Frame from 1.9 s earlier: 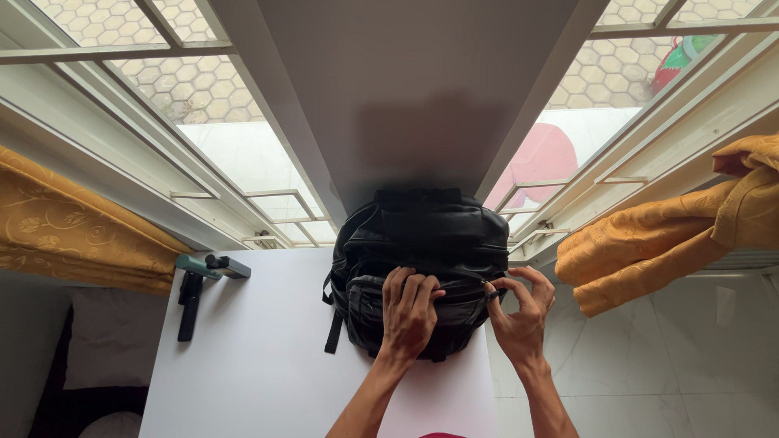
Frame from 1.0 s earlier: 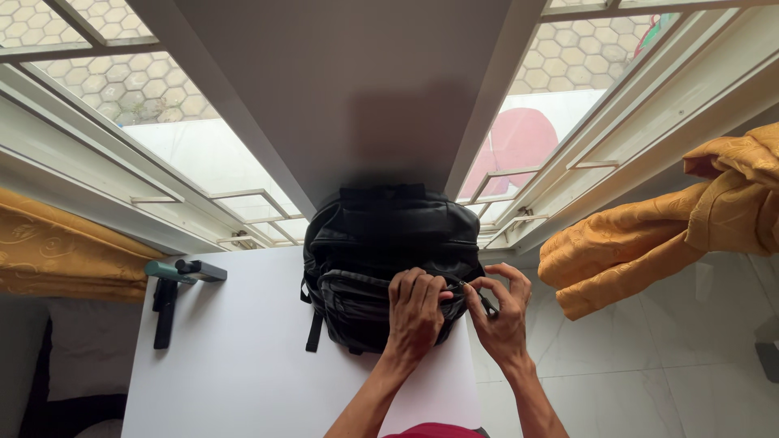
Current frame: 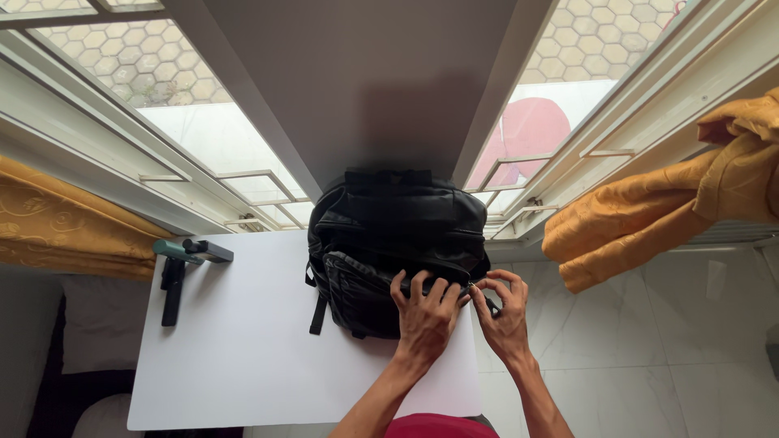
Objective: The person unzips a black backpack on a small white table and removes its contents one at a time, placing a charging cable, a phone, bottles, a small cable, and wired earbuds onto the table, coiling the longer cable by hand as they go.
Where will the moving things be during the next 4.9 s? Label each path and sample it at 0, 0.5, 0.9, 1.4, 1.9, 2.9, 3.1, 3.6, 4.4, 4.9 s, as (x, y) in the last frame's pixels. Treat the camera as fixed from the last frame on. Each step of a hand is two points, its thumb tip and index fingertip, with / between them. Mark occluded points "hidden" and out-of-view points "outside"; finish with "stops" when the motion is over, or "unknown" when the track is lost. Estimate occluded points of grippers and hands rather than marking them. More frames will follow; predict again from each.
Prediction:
black backpack: (397, 252) (395, 247) (396, 248) (401, 242) (411, 256) (424, 254) (427, 258) (429, 261) (412, 240) (412, 240)
iPhone box: hidden hidden hidden hidden (359, 272) (359, 272) (367, 274) (366, 289) (315, 343) (268, 362)
left hand: (465, 298)/(456, 288) (451, 306)/(443, 298) (444, 317)/(436, 308) (370, 299)/(375, 281) (369, 378)/(367, 356) (364, 344)/(353, 304) (363, 336)/(355, 307) (355, 327)/(339, 296) (299, 338)/(292, 324) (256, 380)/(251, 357)
right hand: (471, 293)/(475, 288) (470, 293)/(475, 292) (465, 297)/(469, 299) (435, 319)/(437, 282) (428, 374)/(418, 356) (374, 306)/(384, 278) (375, 287)/(393, 254) (377, 297)/(386, 279) (340, 362)/(338, 352) (285, 369)/(295, 326)

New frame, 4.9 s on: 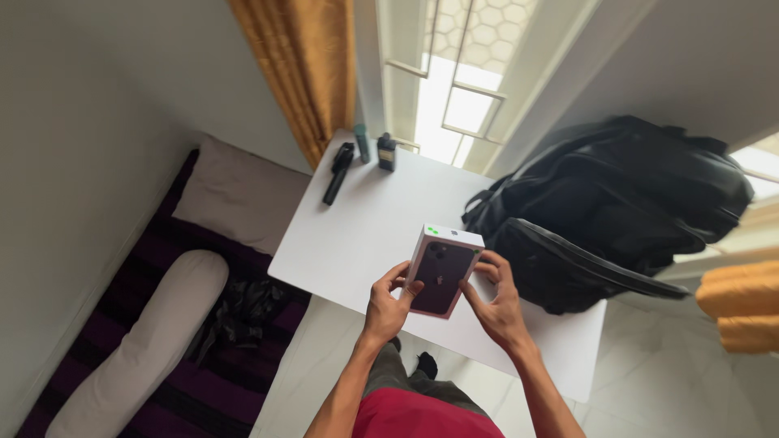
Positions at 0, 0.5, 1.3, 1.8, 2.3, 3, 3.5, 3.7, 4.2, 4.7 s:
black backpack: (602, 217) (602, 217) (602, 217) (602, 217) (602, 217) (602, 217) (602, 217) (602, 217) (602, 217) (578, 237)
iPhone box: (442, 271) (395, 235) (367, 213) (365, 212) (359, 200) (361, 195) stops
left hand: (426, 282)/(414, 263) (376, 239)/(370, 227) (357, 220)/(350, 206) (354, 243)/(345, 200) (342, 234)/(350, 209) (334, 228)/(347, 207) (347, 222)/(348, 201) (358, 222)/(362, 198) (429, 220)/(439, 192) (554, 239)/(553, 225)
right hand: (460, 284)/(480, 253) (413, 242)/(428, 225) (378, 217)/(394, 212) (376, 216)/(392, 212) (356, 246)/(366, 212) (359, 234)/(367, 209) (356, 232)/(369, 203) (368, 230)/(387, 202) (449, 229)/(481, 204) (567, 255)/(600, 239)

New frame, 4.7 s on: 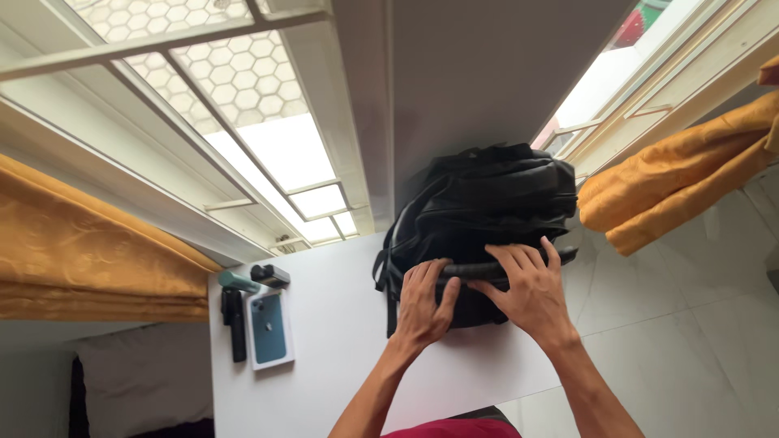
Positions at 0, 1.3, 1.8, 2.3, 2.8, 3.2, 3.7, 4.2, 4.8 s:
black backpack: (477, 231) (477, 247) (473, 252) (470, 253) (470, 251) (478, 246) (488, 218) stops
grey charging cable: hidden (484, 258) (484, 258) (487, 260) (491, 256) (468, 267) (388, 279) (302, 324) (254, 354)
left hand: (456, 280)/(448, 261) (478, 316)/(459, 280) (476, 280)/(457, 257) (467, 275)/(469, 266) (460, 253)/(465, 242) (439, 273)/(443, 266) (378, 298)/(386, 301) (300, 336)/(315, 340) (253, 366)/(273, 377)
right hand: (476, 282)/(491, 249) (490, 324)/(492, 269) (482, 326)/(493, 282) (479, 325)/(491, 282) (479, 329)/(491, 283) (487, 312)/(499, 265) (427, 325)/(430, 272) (374, 336)/(378, 334) (350, 314)/(356, 292)

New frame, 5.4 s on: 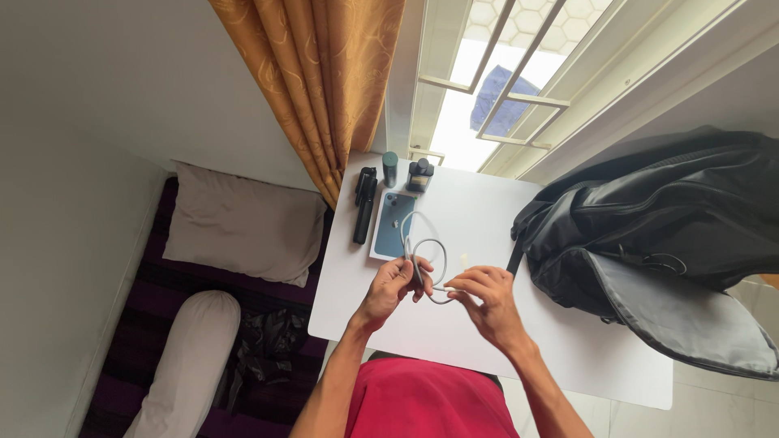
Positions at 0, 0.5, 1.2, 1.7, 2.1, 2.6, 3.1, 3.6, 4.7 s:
grey charging cable: (422, 259) (429, 270) (444, 272) (469, 262) (469, 257) (463, 259) (453, 271) (445, 272) (425, 282)
left hand: (407, 259)/(429, 273) (424, 262)/(429, 288) (432, 267)/(431, 261) (443, 269)/(431, 253) (432, 267)/(432, 267) (431, 251)/(430, 246) (434, 249)/(430, 252) (422, 249)/(437, 250) (404, 276)/(418, 271)
right hand: (450, 295)/(448, 286) (461, 272)/(469, 230) (455, 260)/(456, 261) (497, 232)/(486, 245) (510, 236)/(496, 248) (499, 249)/(483, 257) (476, 261)/(465, 270) (457, 259)/(455, 252) (444, 272)/(435, 278)

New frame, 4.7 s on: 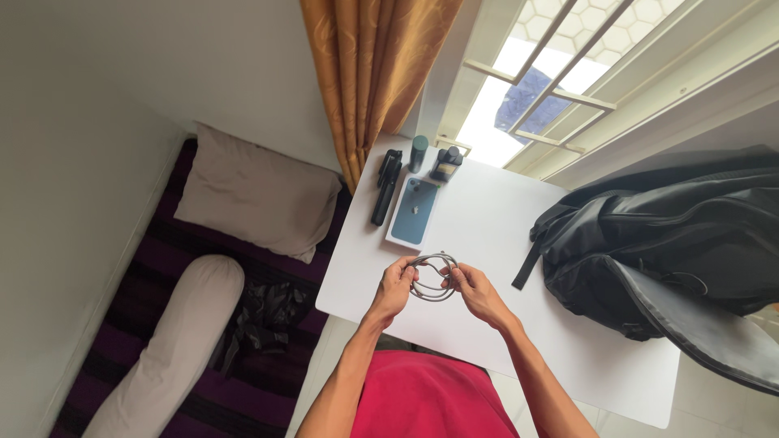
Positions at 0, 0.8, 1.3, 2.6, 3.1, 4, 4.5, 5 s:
black backpack: (663, 249) (663, 249) (663, 249) (663, 249) (663, 249) (663, 249) (663, 249) (723, 281)
grey charging cable: (431, 276) (389, 286) (373, 273) (357, 259) (355, 280) stops
left hand: (412, 268)/(426, 265) (377, 276)/(375, 268) (363, 264)/(363, 257) (355, 302)/(350, 251) (352, 299)/(351, 269) (365, 286)/(357, 249) (485, 312)/(494, 268) (633, 314)/(619, 289)
right hand: (452, 269)/(441, 275) (414, 281)/(410, 284) (396, 277)/(400, 278) (386, 298)/(392, 278) (381, 298)/(389, 273) (394, 309)/(423, 276) (509, 329)/(558, 300) (716, 354)/(725, 331)

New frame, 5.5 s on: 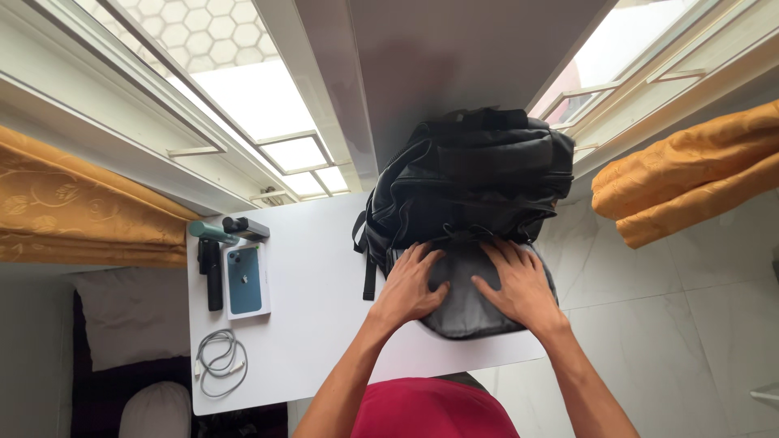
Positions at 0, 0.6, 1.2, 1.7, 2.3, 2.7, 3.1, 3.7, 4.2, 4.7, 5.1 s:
black backpack: (469, 213) (466, 226) (461, 226) (460, 227) (458, 231) (460, 233) (464, 229) (476, 211) stops
white earbuds tangled with a small black cable: (466, 232) (466, 232) (479, 239) (479, 240) (472, 242) (464, 244) (470, 254) (375, 288) (268, 332) (199, 374) (168, 375)
left hand: (446, 286)/(440, 251) (450, 271)/(442, 247) (474, 242)/(472, 232) (473, 245)/(466, 230) (458, 261)/(468, 244) (454, 273)/(466, 262) (442, 269)/(461, 259) (351, 290)/(353, 287) (227, 340)/(232, 339) (174, 352)/(181, 345) (164, 338)/(172, 330)
right hand: (475, 280)/(486, 241) (460, 300)/(477, 256) (454, 301)/(476, 264) (454, 301)/(475, 263) (452, 306)/(480, 264) (458, 307)/(491, 263) (461, 299)/(498, 258) (400, 298)/(409, 248) (359, 277)/(356, 246) (323, 293)/(318, 290) (276, 305)/(268, 305)

